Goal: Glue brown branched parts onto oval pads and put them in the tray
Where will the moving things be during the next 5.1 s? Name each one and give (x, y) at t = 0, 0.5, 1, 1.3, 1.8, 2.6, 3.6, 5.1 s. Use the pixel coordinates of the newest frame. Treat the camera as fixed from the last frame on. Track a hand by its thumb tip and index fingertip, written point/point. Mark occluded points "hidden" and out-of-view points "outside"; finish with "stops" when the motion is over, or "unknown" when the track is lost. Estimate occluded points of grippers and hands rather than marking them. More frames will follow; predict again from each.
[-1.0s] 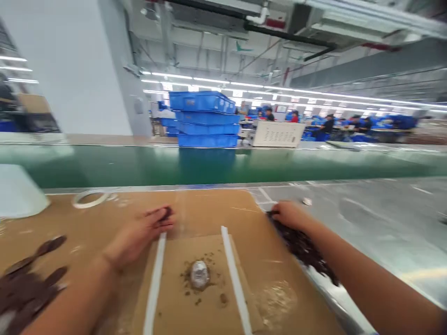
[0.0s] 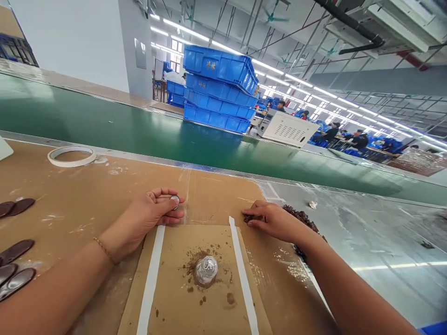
brown oval pad: (175, 202) (176, 198) (175, 193) (176, 194) (206, 222) (188, 200) (211, 233) (190, 203)
brown branched part: (249, 218) (217, 252) (214, 252) (210, 252) (232, 226) (220, 241) (232, 222) (231, 220)
left hand: (181, 197)/(178, 194) (181, 202)/(182, 190) (185, 202)/(182, 186) (187, 202)/(184, 188) (212, 232)/(209, 208) (196, 207)/(194, 192) (217, 244)/(217, 219) (198, 210)/(194, 196)
right hand: (250, 219)/(240, 215) (217, 252)/(214, 251) (212, 258)/(214, 267) (212, 254)/(216, 261) (235, 221)/(231, 222) (218, 241)/(222, 249) (238, 219)/(232, 221) (235, 220)/(235, 217)

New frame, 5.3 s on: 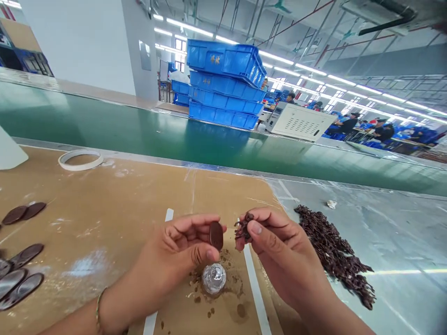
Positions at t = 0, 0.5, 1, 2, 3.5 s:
brown oval pad: (216, 235) (223, 246) (223, 246) (210, 242) (193, 239)
brown branched part: (243, 228) (238, 235) (235, 239) (222, 236) (202, 231)
left hand: (224, 245)/(222, 219) (229, 255)/(231, 227) (229, 255)/(229, 232) (218, 238)/(213, 230) (202, 239)/(193, 224)
right hand: (252, 224)/(247, 222) (243, 233)/(241, 234) (236, 245)/(234, 242) (219, 234)/(232, 254) (201, 230)/(211, 249)

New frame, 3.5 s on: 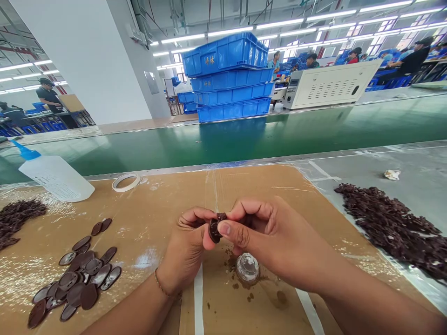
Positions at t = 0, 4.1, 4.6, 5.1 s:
right hand: (218, 222)/(231, 238) (203, 238)/(233, 234) (204, 235)/(239, 243) (210, 236)/(239, 235)

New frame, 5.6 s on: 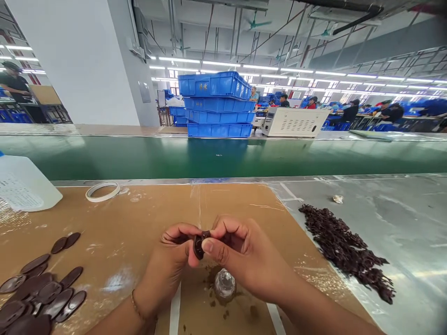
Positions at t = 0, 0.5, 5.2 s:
left hand: (205, 239)/(197, 237) (205, 243)/(197, 235) (169, 215)/(166, 212)
right hand: (200, 240)/(218, 254) (201, 238)/(215, 256) (290, 212)/(283, 208)

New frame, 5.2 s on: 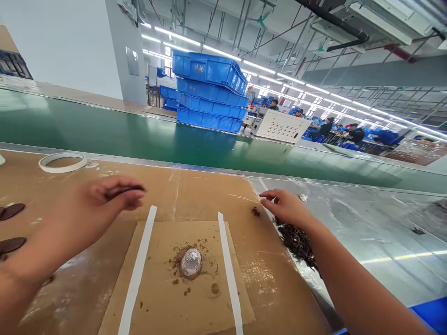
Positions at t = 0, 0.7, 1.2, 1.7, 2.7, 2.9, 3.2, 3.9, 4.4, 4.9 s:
brown oval pad: (128, 190) (143, 190) (143, 185) (152, 186) (163, 189) (175, 205) (188, 220) (166, 190) (176, 203) (189, 221)
brown branched part: (256, 211) (205, 227) (188, 253) (191, 251) (194, 233) (202, 214) (203, 213) (190, 249) (206, 212) (199, 215)
left hand: (139, 192)/(137, 189) (159, 185)/(160, 185) (158, 184)/(158, 179) (164, 189)/(166, 180) (172, 199)/(170, 182) (181, 212)/(182, 193) (192, 231)/(193, 208) (170, 197)/(170, 186) (181, 210)/(181, 191) (192, 230)/(196, 209)
right hand: (262, 203)/(257, 200) (207, 224)/(205, 225) (188, 247)/(189, 254) (193, 247)/(194, 252) (190, 227)/(194, 228) (203, 206)/(203, 206) (204, 206)/(205, 207) (190, 253)/(182, 257) (208, 206)/(208, 204) (200, 213)/(200, 210)

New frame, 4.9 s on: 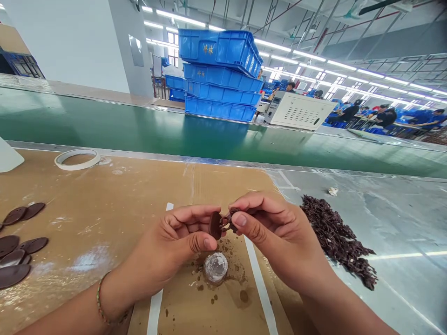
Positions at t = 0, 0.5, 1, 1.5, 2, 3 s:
brown branched part: (230, 221) (223, 222) (219, 222) stops
left hand: (221, 236)/(223, 211) (222, 236)/(220, 213) (219, 231)/(216, 212) (216, 230)/(216, 220) (216, 230)/(213, 230) (214, 229)/(212, 217)
right hand: (231, 217)/(232, 215) (225, 226)/(225, 223) (221, 227)/(223, 229) (220, 224)/(225, 233) (219, 226)/(220, 234) (219, 227)/(222, 237)

